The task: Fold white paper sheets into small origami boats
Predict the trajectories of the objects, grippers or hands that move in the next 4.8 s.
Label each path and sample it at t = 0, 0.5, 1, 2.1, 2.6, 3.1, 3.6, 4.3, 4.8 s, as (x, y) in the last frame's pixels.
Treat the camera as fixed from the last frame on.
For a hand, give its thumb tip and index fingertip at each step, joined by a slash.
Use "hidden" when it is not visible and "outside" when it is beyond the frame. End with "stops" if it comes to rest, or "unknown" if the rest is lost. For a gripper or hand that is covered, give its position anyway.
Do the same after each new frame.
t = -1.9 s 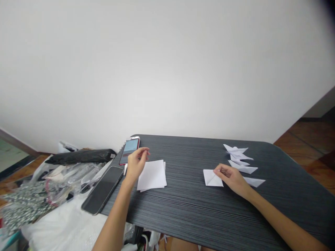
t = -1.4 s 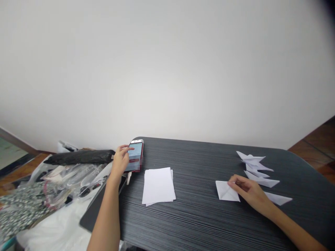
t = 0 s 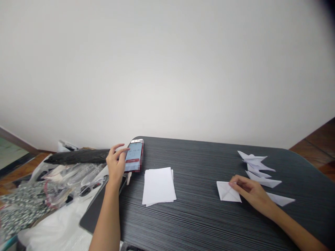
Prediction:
white folded paper boat: (228, 192) (229, 190) (228, 187) (230, 179) (225, 174) (232, 181) stops
left hand: (123, 152)/(130, 150) (228, 190)/(220, 169) (233, 183)/(226, 168) (215, 178)/(232, 171) (227, 176)/(226, 180) (230, 178)/(230, 174) (233, 178)/(235, 185) (236, 180)/(238, 184) (237, 183)/(239, 186)
right hand: (229, 184)/(231, 189) (229, 182)/(230, 185) (230, 180)/(231, 187) (233, 171)/(233, 182) (235, 178)/(227, 169) (242, 180)/(233, 176) (244, 184)/(234, 184) (238, 180)/(233, 175) (239, 177)/(232, 175)

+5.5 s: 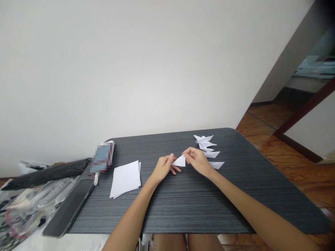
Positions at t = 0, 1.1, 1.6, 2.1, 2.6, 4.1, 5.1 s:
left hand: (175, 155)/(180, 163) (182, 159)/(187, 159) (182, 163)/(181, 156) (179, 159)/(180, 153) (178, 159)/(181, 155) (177, 160)/(178, 162) (177, 160)/(178, 164)
right hand: (183, 154)/(183, 156) (182, 155)/(180, 157) (179, 161)/(177, 156) (182, 159)/(174, 152) (182, 161)/(174, 158) (181, 158)/(181, 164) (180, 160)/(181, 162)

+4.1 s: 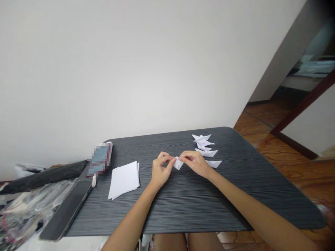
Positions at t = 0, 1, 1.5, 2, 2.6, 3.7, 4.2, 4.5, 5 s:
white folded paper boat: (178, 164) (177, 164) (176, 161) (176, 153) (177, 156) (177, 158) (177, 160) stops
left hand: (175, 159)/(176, 162) (175, 160)/(176, 163) (171, 156)/(173, 158) (164, 153)/(168, 152) (172, 164)/(177, 160) (180, 164)/(175, 151) (180, 164)/(178, 159) (179, 163)/(179, 161) (179, 162)/(182, 160)
right hand: (179, 158)/(179, 163) (178, 160)/(179, 161) (181, 155)/(181, 156) (186, 149)/(185, 151) (184, 154)/(184, 155) (180, 161)/(182, 160) (181, 162)/(184, 162) (181, 161)/(184, 163) (182, 161)/(181, 160)

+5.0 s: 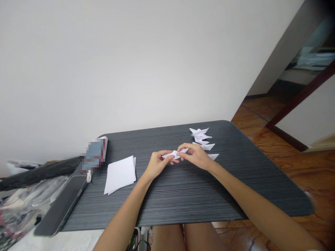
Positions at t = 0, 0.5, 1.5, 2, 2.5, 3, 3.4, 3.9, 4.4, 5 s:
white folded paper boat: (175, 154) (173, 155) (171, 165) (173, 162) (173, 161) (174, 161) (175, 157) (175, 158) (176, 158) (173, 155)
left hand: (175, 156)/(178, 154) (177, 160)/(176, 150) (177, 160)/(177, 160) (178, 161)/(178, 158) (177, 160)/(179, 157) (176, 159)/(180, 158) (179, 160)/(181, 158) (179, 162)/(178, 155) (177, 157)/(178, 148) (176, 160)/(173, 143)
right hand: (178, 155)/(177, 154) (177, 156)/(176, 156) (178, 164)/(177, 166) (176, 161)/(177, 160) (176, 158)/(177, 159) (176, 156)/(178, 157) (176, 156)/(178, 152) (177, 157)/(179, 155) (175, 155)/(179, 157) (177, 151)/(182, 153)

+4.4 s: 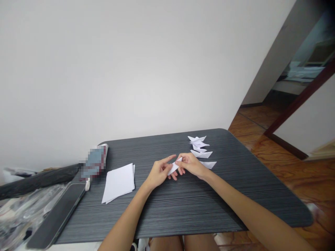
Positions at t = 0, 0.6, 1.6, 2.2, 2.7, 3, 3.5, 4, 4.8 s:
white folded paper boat: (175, 166) (172, 163) (170, 155) (171, 159) (171, 157) (173, 156) (173, 157) (180, 138) (199, 150)
left hand: (175, 164)/(177, 156) (175, 167)/(172, 151) (164, 158)/(164, 156) (165, 161)/(167, 161) (165, 158)/(167, 161) (166, 159)/(168, 161) (166, 157)/(167, 159) (151, 163)/(154, 160) (142, 201)/(147, 199)
right hand: (174, 163)/(177, 164) (175, 159)/(181, 160) (182, 155)/(177, 155) (181, 162)/(174, 161) (180, 159)/(173, 153) (179, 160)/(175, 159) (182, 155)/(179, 155) (187, 137)/(185, 138) (214, 165)/(212, 165)

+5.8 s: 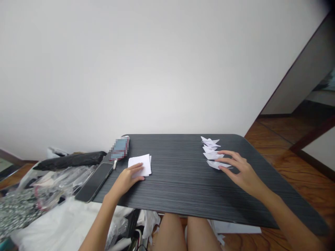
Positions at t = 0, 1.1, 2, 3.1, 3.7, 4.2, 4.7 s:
white origami boat: (218, 165) (227, 162) stops
white paper sheet: (139, 165) (185, 146) (185, 156) (185, 160) (186, 161) (186, 162) (187, 163)
left hand: (144, 177)/(145, 168) (177, 141)/(177, 141) (183, 154)/(187, 152) (187, 152)/(188, 150) (186, 151)/(188, 153) (186, 151)/(188, 156) (187, 152)/(188, 157)
right hand: (220, 166)/(216, 162) (186, 147)/(184, 137) (191, 151)/(184, 142) (188, 151)/(189, 155) stops

